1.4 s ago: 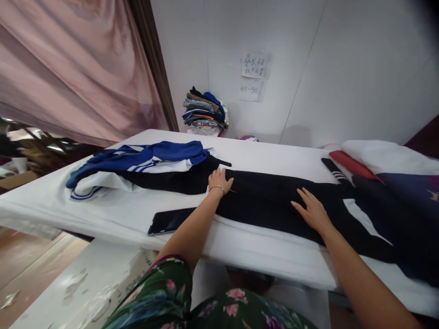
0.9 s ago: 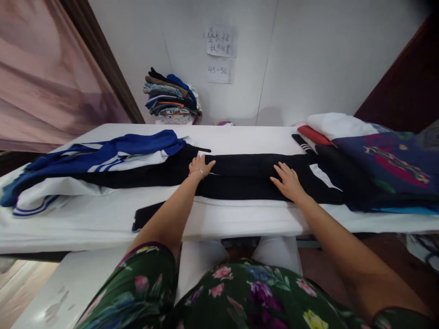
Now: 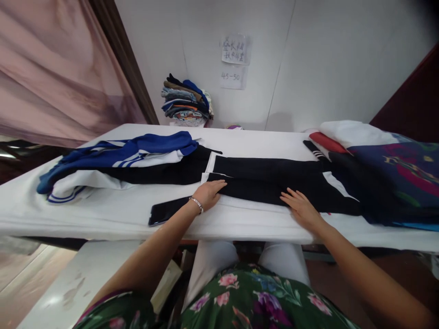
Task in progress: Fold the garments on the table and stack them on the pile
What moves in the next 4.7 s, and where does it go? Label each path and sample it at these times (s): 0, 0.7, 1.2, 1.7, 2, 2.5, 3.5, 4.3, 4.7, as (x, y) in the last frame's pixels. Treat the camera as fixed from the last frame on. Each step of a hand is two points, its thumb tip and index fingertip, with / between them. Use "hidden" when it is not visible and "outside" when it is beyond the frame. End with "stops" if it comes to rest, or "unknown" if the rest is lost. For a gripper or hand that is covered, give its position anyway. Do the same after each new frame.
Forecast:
white top with black sleeves: (268, 185) (264, 183) (269, 183) (266, 184) (269, 183) (258, 184) (260, 188) (260, 188) (256, 187)
left hand: (216, 194)/(227, 184) (214, 188)/(219, 180) (227, 165)/(222, 161) (218, 156)/(215, 156) (218, 155)/(216, 153) (238, 167)/(234, 163) stops
right hand: (294, 208)/(278, 199) (270, 200)/(261, 190) (243, 192)/(241, 181) (235, 172)/(236, 165) (234, 173)/(234, 167) (245, 167)/(241, 165) (273, 163)/(278, 160) (273, 168)/(276, 165) (274, 168)/(275, 165)

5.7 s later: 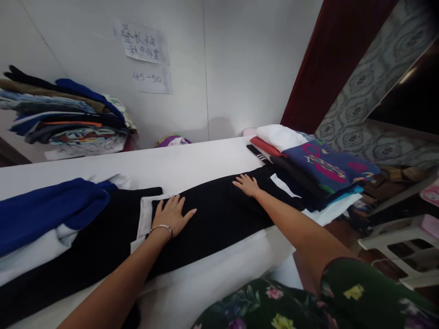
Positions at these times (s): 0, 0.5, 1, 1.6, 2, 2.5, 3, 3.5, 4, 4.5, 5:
white top with black sleeves: (216, 219) (220, 217) (225, 215) (222, 219) (231, 218) (232, 213) (237, 212) (237, 213) (236, 212) (236, 211) (232, 211)
right hand: (234, 181)/(237, 178) (256, 176)/(258, 170) (252, 179)/(250, 174) unknown

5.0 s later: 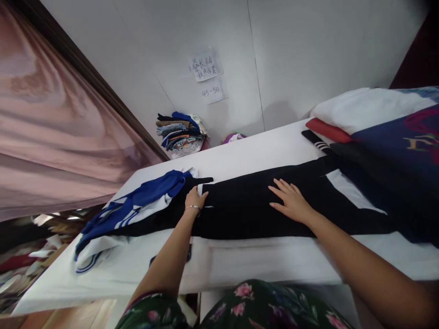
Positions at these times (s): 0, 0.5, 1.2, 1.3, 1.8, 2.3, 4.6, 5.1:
white top with black sleeves: (269, 205) (269, 206) (268, 205) (266, 205) (264, 205) (266, 205) (310, 197) (305, 200)
left hand: (207, 192)/(198, 186) (208, 194)/(199, 185) (211, 203)/(208, 200) (211, 205)/(209, 200) (209, 186)/(207, 185) (210, 198)/(207, 199) (338, 191)/(345, 187) (298, 199)/(295, 185)

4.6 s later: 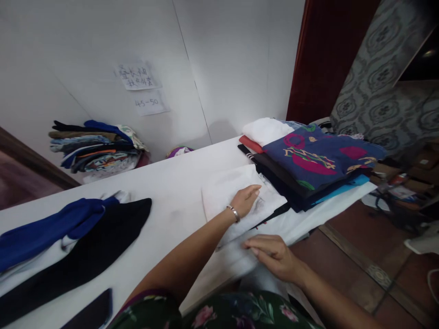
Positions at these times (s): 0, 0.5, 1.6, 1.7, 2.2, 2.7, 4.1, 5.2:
white top with black sleeves: (241, 199) (240, 203) (212, 221) (209, 221) (215, 221) (213, 222) (218, 218) (217, 219)
left hand: (257, 191)/(261, 187) (235, 203)/(232, 192) (187, 210)/(177, 204) (191, 206)/(182, 197) (203, 204)/(200, 197) (203, 193)/(199, 189) (194, 184)/(195, 190) (207, 211)/(205, 199)
right hand: (255, 253)/(242, 248) (248, 206)/(249, 193) (235, 209)/(237, 192) (218, 207)/(218, 190) (213, 193)/(220, 183) unknown

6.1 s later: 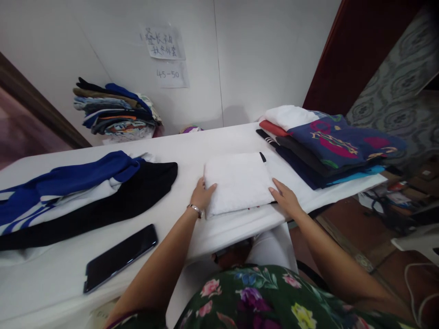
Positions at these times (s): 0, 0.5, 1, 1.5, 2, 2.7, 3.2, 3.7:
white top with black sleeves: (238, 183) (239, 183) (235, 182) (236, 184) (235, 180) (237, 181) (237, 182) (241, 166)
left hand: (215, 184)/(205, 178) (220, 194)/(212, 188) (218, 194)/(212, 188) (215, 189)/(215, 187) (216, 189)/(216, 190) (218, 191)/(214, 187) (218, 190)/(217, 188) (206, 182)/(214, 186)
right hand: (271, 189)/(271, 179) (274, 184)/(271, 179) (252, 190)/(251, 178) (282, 193)/(288, 184) (263, 202)/(255, 204) (257, 185)/(246, 183) (250, 184)/(239, 184) (266, 162)/(258, 160)

